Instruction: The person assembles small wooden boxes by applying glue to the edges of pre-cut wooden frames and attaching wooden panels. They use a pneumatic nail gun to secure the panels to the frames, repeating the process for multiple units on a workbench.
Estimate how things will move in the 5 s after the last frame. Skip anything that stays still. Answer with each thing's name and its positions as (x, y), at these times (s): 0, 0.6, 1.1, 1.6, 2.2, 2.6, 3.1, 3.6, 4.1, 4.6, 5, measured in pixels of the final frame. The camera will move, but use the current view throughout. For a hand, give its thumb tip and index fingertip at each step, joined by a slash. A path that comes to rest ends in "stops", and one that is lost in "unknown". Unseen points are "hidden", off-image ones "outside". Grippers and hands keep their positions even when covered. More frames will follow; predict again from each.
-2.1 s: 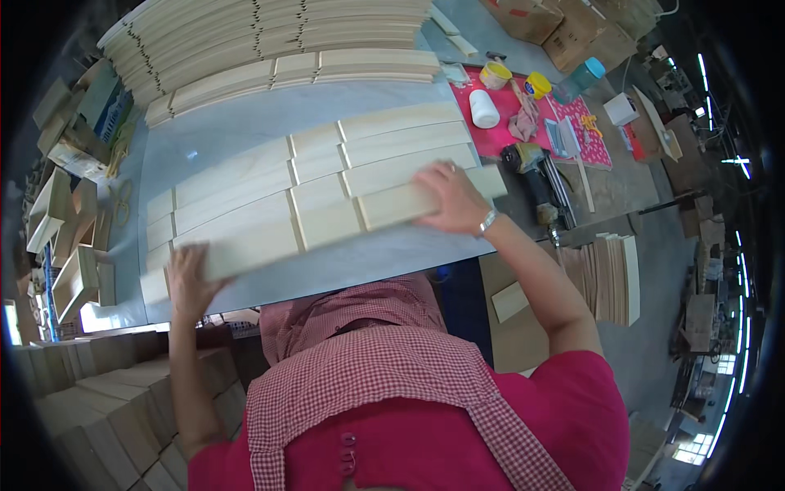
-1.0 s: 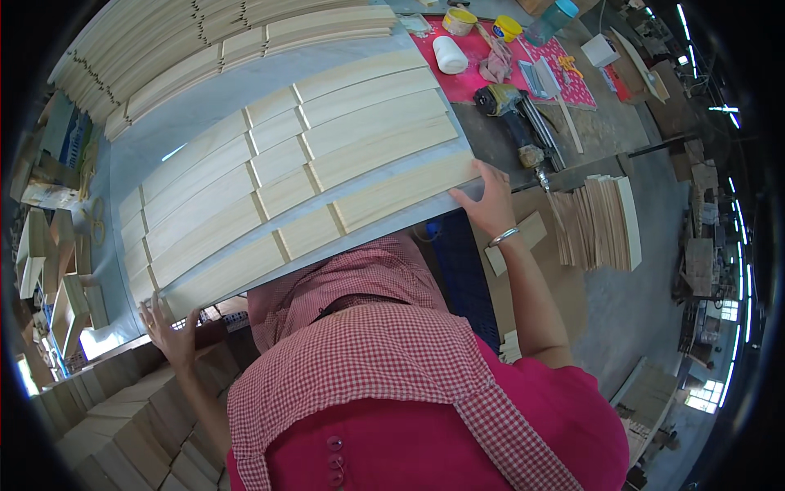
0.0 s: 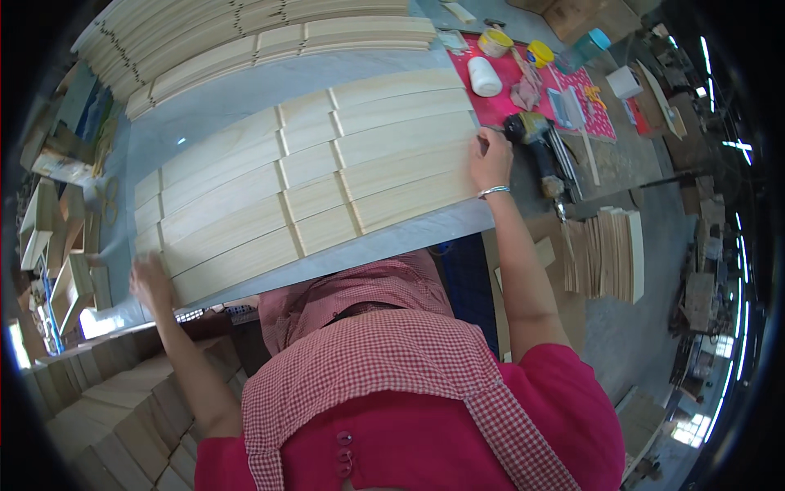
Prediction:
grooved wooden strip (folds into a box frame): (298, 241) (298, 241) (298, 241) (298, 241) (298, 241) (302, 241) (312, 214) stops
grooved wooden strip: (287, 206) (289, 208) (289, 208) (289, 208) (289, 208) (292, 207) (304, 180) stops
grooved wooden strip: (282, 173) (279, 176) (284, 176) (290, 157) stops
grooved wooden strip: (283, 142) (283, 142) (283, 142) (281, 147) (280, 147) (287, 126) stops
grooved wooden strip: (280, 117) (280, 117) (280, 117) (280, 117) (270, 120) (272, 121) (289, 100) stops
left hand: (154, 252)/(136, 256) (149, 237)/(131, 240) (157, 220)/(138, 230) (155, 198)/(139, 194) (155, 197)/(136, 197) (303, 277)/(283, 210) (310, 237)/(301, 184) (155, 232)/(140, 230) (159, 229)/(141, 229) (160, 252)/(140, 252) (426, 192)/(447, 193)
right hand: (474, 142)/(480, 131) (473, 112)/(478, 101) (471, 116)/(474, 108) (459, 93)/(468, 85) (455, 97)/(462, 91) (310, 117)/(315, 94) (313, 104)/(318, 86) (492, 139)/(496, 130) (491, 139)/(491, 129) (493, 152)/(502, 146) (406, 97)/(413, 82)

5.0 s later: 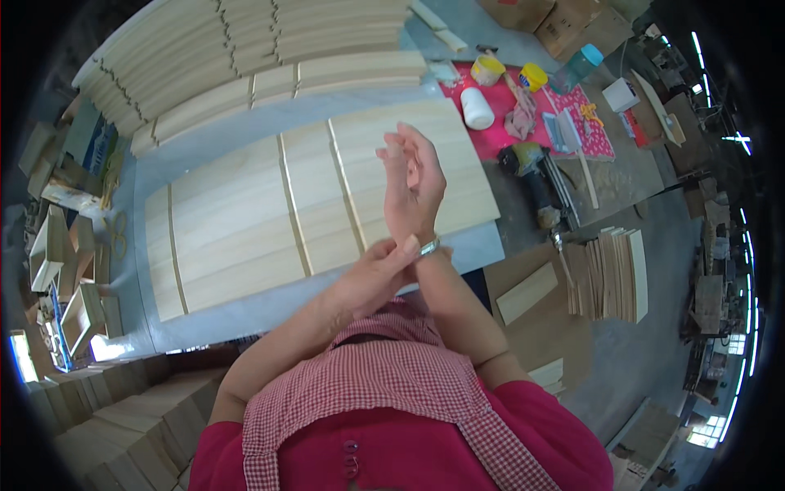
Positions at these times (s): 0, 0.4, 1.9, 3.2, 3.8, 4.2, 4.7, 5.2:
white glue bottle with red nozzle: (477, 108) (477, 108) (380, 151) (320, 135) (350, 243) (365, 268) (207, 179) (195, 196)
left hand: (413, 241)/(436, 238) (443, 265)/(448, 256) (351, 265)/(326, 213) (289, 292)/(261, 243) (284, 286)/(260, 238) (286, 284)/(261, 238) (300, 287)/(271, 240) (299, 288)/(273, 242)
right hand: (391, 147)/(398, 129) (412, 118)/(430, 98) (377, 145)/(405, 138) (311, 130)/(342, 118) (348, 243)/(370, 218) (366, 268)/(383, 244) (199, 180)/(225, 158) (189, 194)/(210, 170)

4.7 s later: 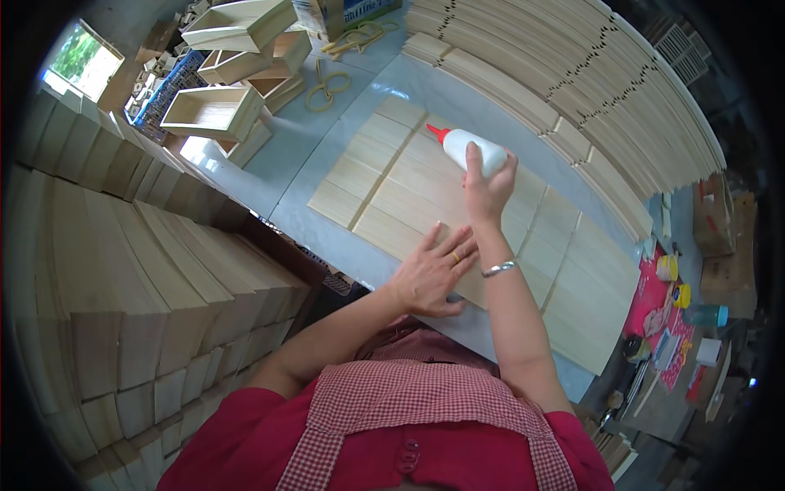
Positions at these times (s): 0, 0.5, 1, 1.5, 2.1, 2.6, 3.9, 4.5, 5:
white glue bottle with red nozzle: (472, 151) (450, 150) (415, 212) (397, 235) (319, 153) (325, 129) (392, 58) (451, 104) (653, 282)
right hand: (471, 146)/(495, 150) (449, 144)/(478, 145) (410, 208)/(442, 193) (399, 231)/(428, 206) (308, 150)/(319, 124) (314, 128)/(320, 108) (381, 56)/(388, 41) (455, 98)/(468, 92) (644, 285)/(655, 300)

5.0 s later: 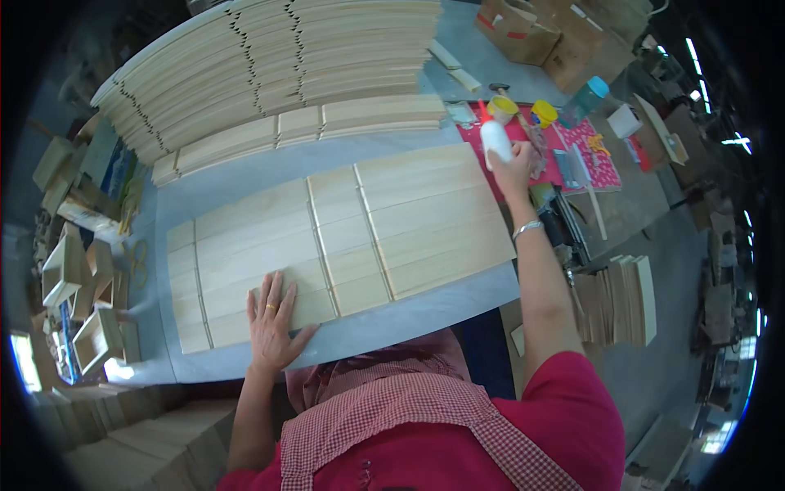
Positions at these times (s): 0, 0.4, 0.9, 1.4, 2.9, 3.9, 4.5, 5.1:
grooved wooden strip (folds into a box frame): (334, 303) (334, 303) (334, 296) (353, 235) (352, 306) (365, 291) (357, 297) (359, 296)
yellow and black pneumatic nail gun: (556, 217) (556, 217) (556, 217) (556, 217) (556, 217) (556, 217) (544, 204) (568, 224)
left hand: (314, 327)/(292, 286) (311, 302)/(292, 262) (320, 329)/(288, 278) (241, 326)/(238, 326) (321, 352)/(299, 302) (314, 351)/(295, 304) (326, 348)/(297, 293) (325, 343)/(289, 281)
right hand: (490, 152)/(514, 152) (449, 239)/(449, 204) (464, 271)/(461, 243) (460, 226)/(458, 205) (384, 316)/(382, 307) (310, 365)/(315, 340) (546, 230)/(559, 206) (556, 245)/(569, 233)

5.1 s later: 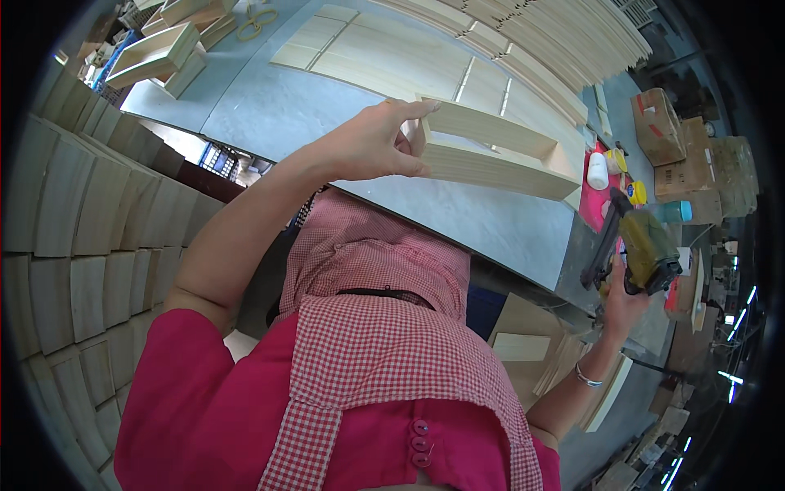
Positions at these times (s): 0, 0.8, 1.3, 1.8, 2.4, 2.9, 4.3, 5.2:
grooved wooden strip (folds into a box frame): (497, 151) (511, 140) (508, 140) (504, 134) (502, 132) (495, 132) (415, 111) (457, 184)
yellow and black pneumatic nail gun: (637, 245) (514, 254) (512, 250) (521, 251) (503, 247) (502, 245) (588, 263) (588, 263)
left hand: (425, 171)/(433, 104) (442, 180)/(445, 113) (439, 180)/(443, 113) (444, 168)/(429, 118) (449, 159)/(430, 121) (445, 162)/(428, 121) (392, 143)/(401, 153) (365, 185)/(376, 153)
right hand: (618, 257)/(627, 260) (468, 276)/(490, 255) (472, 273)/(478, 250) (476, 270)/(493, 252) (463, 274)/(474, 257) (463, 274)/(485, 256) (475, 183)/(487, 161) (614, 215)/(623, 216)

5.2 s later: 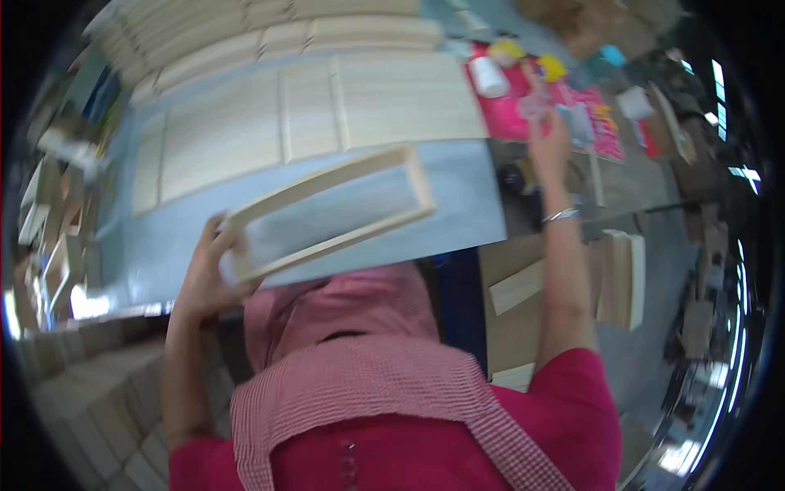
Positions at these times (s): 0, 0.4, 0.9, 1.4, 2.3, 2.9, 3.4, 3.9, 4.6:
white glue bottle with red nozzle: (488, 76) (488, 76) (488, 76) (488, 76) (516, 51) (309, 241) (292, 246) (278, 204) (368, 188)
left hand: (252, 278)/(240, 246) (253, 259)/(233, 204) (245, 249)/(239, 221) (231, 262)/(233, 255) (264, 275)/(239, 248) (271, 266)/(252, 243) (272, 266)/(253, 243) (271, 267)/(252, 244) (265, 269)/(250, 246)
right hand: (530, 113)/(543, 106) (526, 100)/(531, 97) (442, 198)/(429, 205) (424, 206)/(426, 199) (514, 56)/(528, 57) (323, 243)/(334, 186) (315, 256)/(306, 202) (296, 214)/(292, 166) (379, 199)/(397, 154)

